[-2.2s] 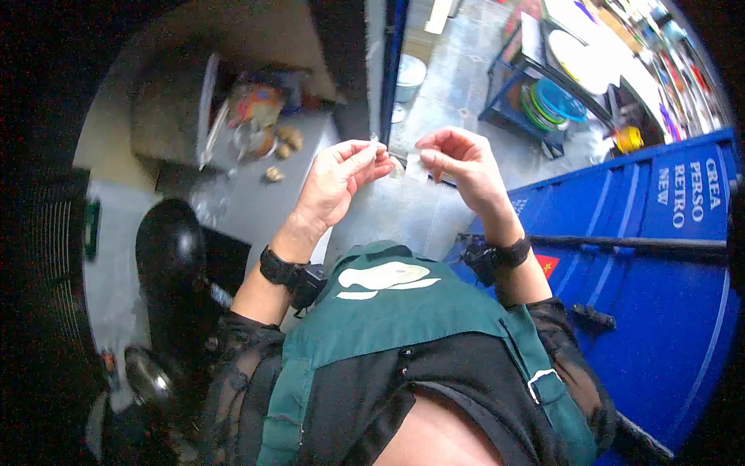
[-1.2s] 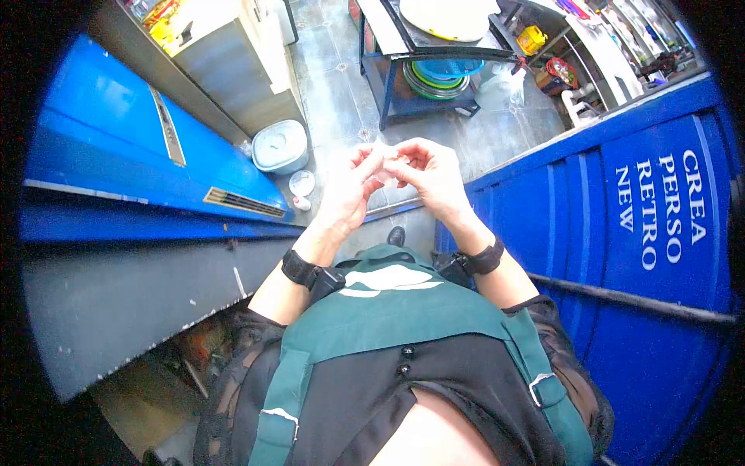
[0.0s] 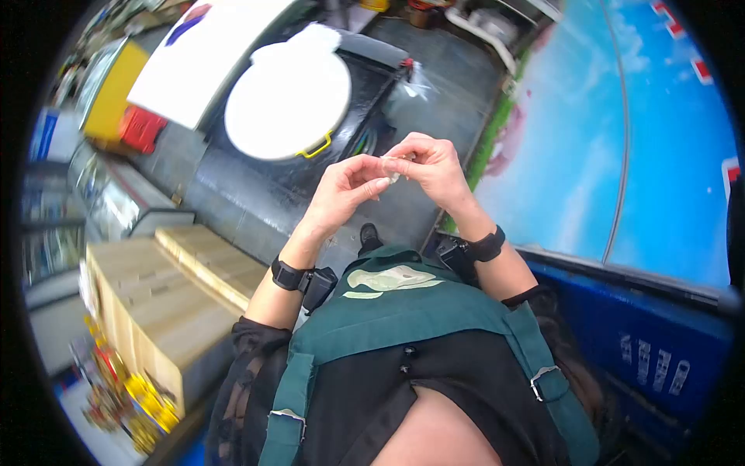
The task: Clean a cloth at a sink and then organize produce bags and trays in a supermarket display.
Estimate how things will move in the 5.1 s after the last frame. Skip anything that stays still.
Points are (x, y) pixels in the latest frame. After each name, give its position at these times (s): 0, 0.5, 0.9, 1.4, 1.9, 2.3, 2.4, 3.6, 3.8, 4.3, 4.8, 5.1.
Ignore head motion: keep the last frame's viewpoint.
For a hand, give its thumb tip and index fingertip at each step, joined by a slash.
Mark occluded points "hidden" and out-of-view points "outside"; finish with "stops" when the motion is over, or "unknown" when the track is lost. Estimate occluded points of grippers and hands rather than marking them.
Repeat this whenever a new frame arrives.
small pale scrap: (393, 176) (496, 202) (525, 274) (502, 260) (485, 240) (417, 146) (407, 122) (516, 28) (506, 4) outside outside outside
left hand: (387, 181)/(389, 170) (489, 202)/(498, 195) (520, 269)/(516, 267) (501, 258)/(502, 255) (482, 241)/(479, 241) (412, 143)/(409, 145) (402, 118)/(401, 122) (513, 25)/(511, 27) (502, 2)/(501, 3) outside outside outside
right hand: (390, 164)/(388, 161) (500, 203)/(492, 197) (540, 301)/(535, 284) (570, 395)/(569, 399) (566, 393)/(560, 393) (564, 374)/(558, 379) (559, 342)/(553, 347) (512, 158)/(507, 166) (511, 127)/(507, 134) (507, 10)/(507, 12) outside outside

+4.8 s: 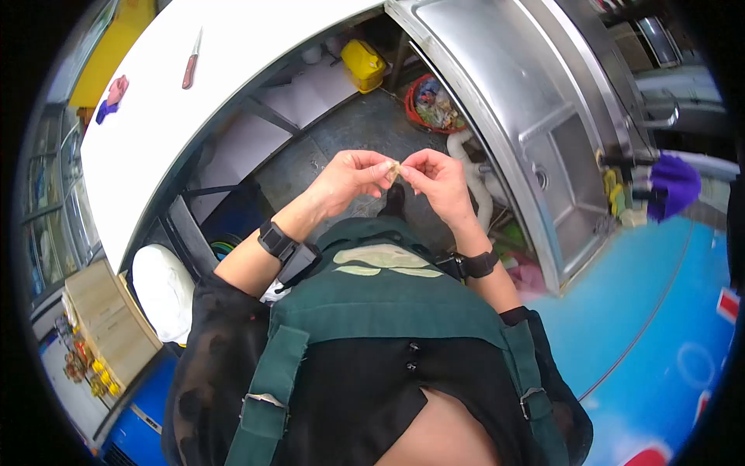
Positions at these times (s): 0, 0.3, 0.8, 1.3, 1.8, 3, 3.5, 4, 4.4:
small pale scrap: (393, 170) (397, 115) (413, 103) hidden hidden hidden hidden hidden hidden
left hand: (387, 164)/(393, 169) (369, 101)/(391, 115) (330, 107)/(344, 116) (316, 147)/(324, 152) (374, 96)/(381, 100) (600, 192)/(599, 196) (601, 201)/(600, 204) (597, 178)/(594, 192) (601, 185)/(602, 194)
right hand: (403, 171)/(404, 169) (405, 112)/(404, 113) (420, 104)/(418, 103) (450, 110)/(448, 107) (465, 156)/(455, 156) (629, 178)/(624, 182) (608, 199)/(603, 194) (611, 193)/(601, 177) (606, 195)/(602, 188)

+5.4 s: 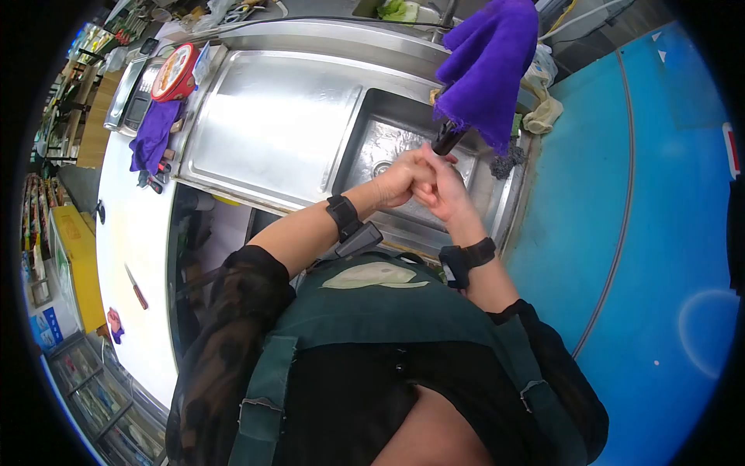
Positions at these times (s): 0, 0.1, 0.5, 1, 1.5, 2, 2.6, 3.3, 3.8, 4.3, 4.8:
large purple towel: (487, 72) (487, 72) (487, 72) (487, 72) (487, 72) (487, 72) (487, 72) (262, 48) (176, 221) (167, 192) (200, 190)
left hand: (437, 173)/(450, 164) (430, 147)/(448, 151) (429, 147)/(445, 159) (431, 164)/(443, 166) (432, 164)/(443, 164) (408, 157)/(406, 168) (393, 178)/(379, 153) (264, 115)/(301, 84) (183, 178)/(191, 168) (210, 168)/(188, 112) (209, 150)/(220, 134)
right hand: (427, 149)/(424, 169) (433, 141)/(422, 157) (430, 166)/(431, 167) (427, 168)/(424, 172) (446, 157)/(444, 160) (479, 88)/(479, 77) (508, 109)/(498, 102) outside (221, 138)/(211, 151) (224, 133)/(211, 128) (216, 147)/(204, 150)

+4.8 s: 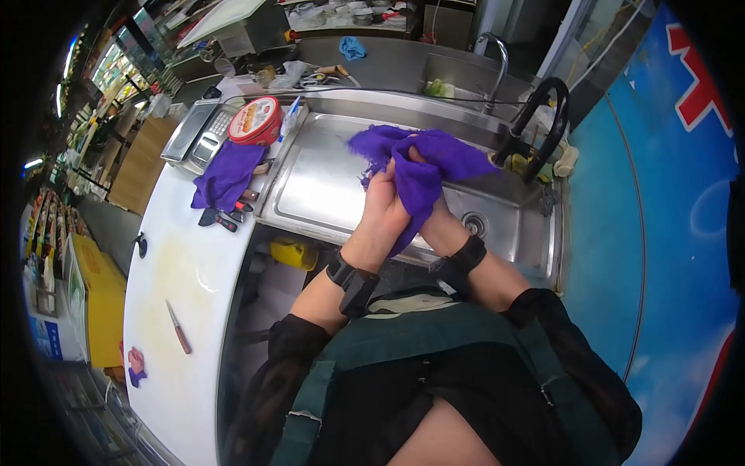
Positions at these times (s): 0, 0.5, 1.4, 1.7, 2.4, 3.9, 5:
large purple towel: (419, 170) (435, 173) (460, 192) (442, 160) (475, 211) (535, 119) (543, 110)
left hand: (398, 155)/(409, 145) (428, 162)/(439, 150) (437, 205)/(445, 174) (430, 242)/(427, 239) (448, 184)/(453, 160) (412, 267)/(404, 250) outside
right hand: (413, 151)/(398, 152) (443, 155)/(427, 157) (482, 145)/(446, 150) (435, 193)/(430, 182) (501, 172)/(456, 182) (542, 103)/(545, 88) (292, 417)/(274, 402)

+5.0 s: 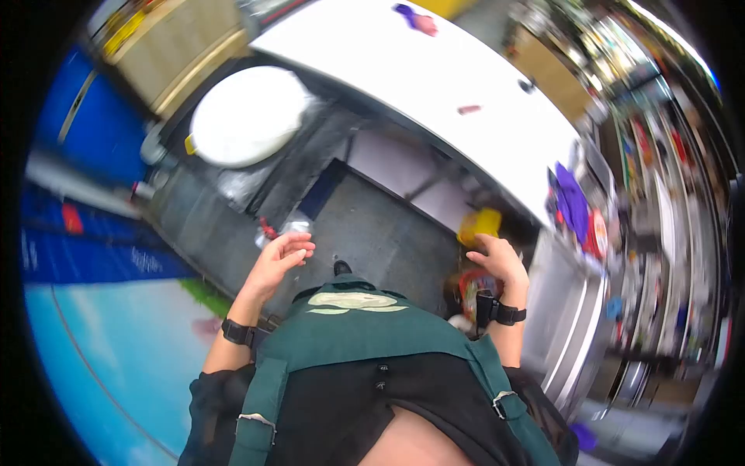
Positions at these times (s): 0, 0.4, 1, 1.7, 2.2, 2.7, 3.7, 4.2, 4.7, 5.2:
small knife with reddish wooden handle: (474, 108) (474, 108) (482, 104) (548, 181) hidden hidden hidden (545, 192) stops
pink cloth: (425, 24) (425, 24) (425, 24) (425, 24) (425, 24) (427, 21) (423, 70) (454, 88) (466, 118) (520, 177)
small purple cloth: (405, 13) (405, 13) (405, 13) (405, 13) (405, 13) (407, 14) (442, 58) (568, 151) (586, 234) (591, 251)
left hand: (305, 253)/(310, 238) (239, 243)/(240, 233) (317, 142)/(317, 142) (354, 131)/(354, 132) (324, 128)/(324, 127) (328, 113)/(324, 114) (445, 52)/(437, 44) (479, 73)/(479, 71) (492, 139)/(496, 124) (534, 197)/(547, 192)
right hand: (469, 255)/(478, 237) (380, 161)/(383, 142) (469, 114)/(473, 112) (541, 190)/(543, 185) (459, 58)/(465, 48) (416, 20)/(421, 10) (456, 50)/(450, 52) (580, 164)/(579, 162) (592, 252)/(590, 248) (596, 269)/(593, 265)

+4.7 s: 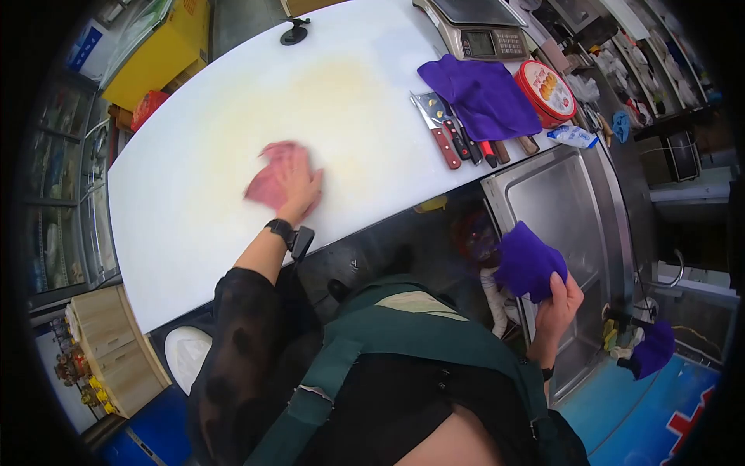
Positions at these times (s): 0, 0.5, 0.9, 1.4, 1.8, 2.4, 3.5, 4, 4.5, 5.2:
pink cloth: (279, 178) (395, 158) (397, 190) (401, 181) (406, 183) (403, 182) (599, 302) (589, 353) (588, 354) (588, 343)
small purple cloth: (530, 262) (556, 235) (552, 247) (611, 276) (643, 259) (613, 184) (629, 214) stops
left hand: (320, 172)/(303, 150) (429, 179)/(437, 150) (407, 221)/(426, 201) (415, 214)/(427, 186) (417, 213)/(433, 186) (403, 216)/(400, 181) (619, 299)/(619, 291) (608, 351)/(606, 349) (603, 352)/(609, 347) (609, 345)/(608, 343)
right hand: (555, 274)/(551, 257) (579, 248)/(572, 234) (580, 266)/(574, 248) (623, 295)/(625, 278) (658, 252)/(658, 240) (628, 204)/(632, 199) (589, 381)/(597, 371) (622, 340)/(631, 331) (627, 337)/(631, 330) (593, 358)/(593, 348)

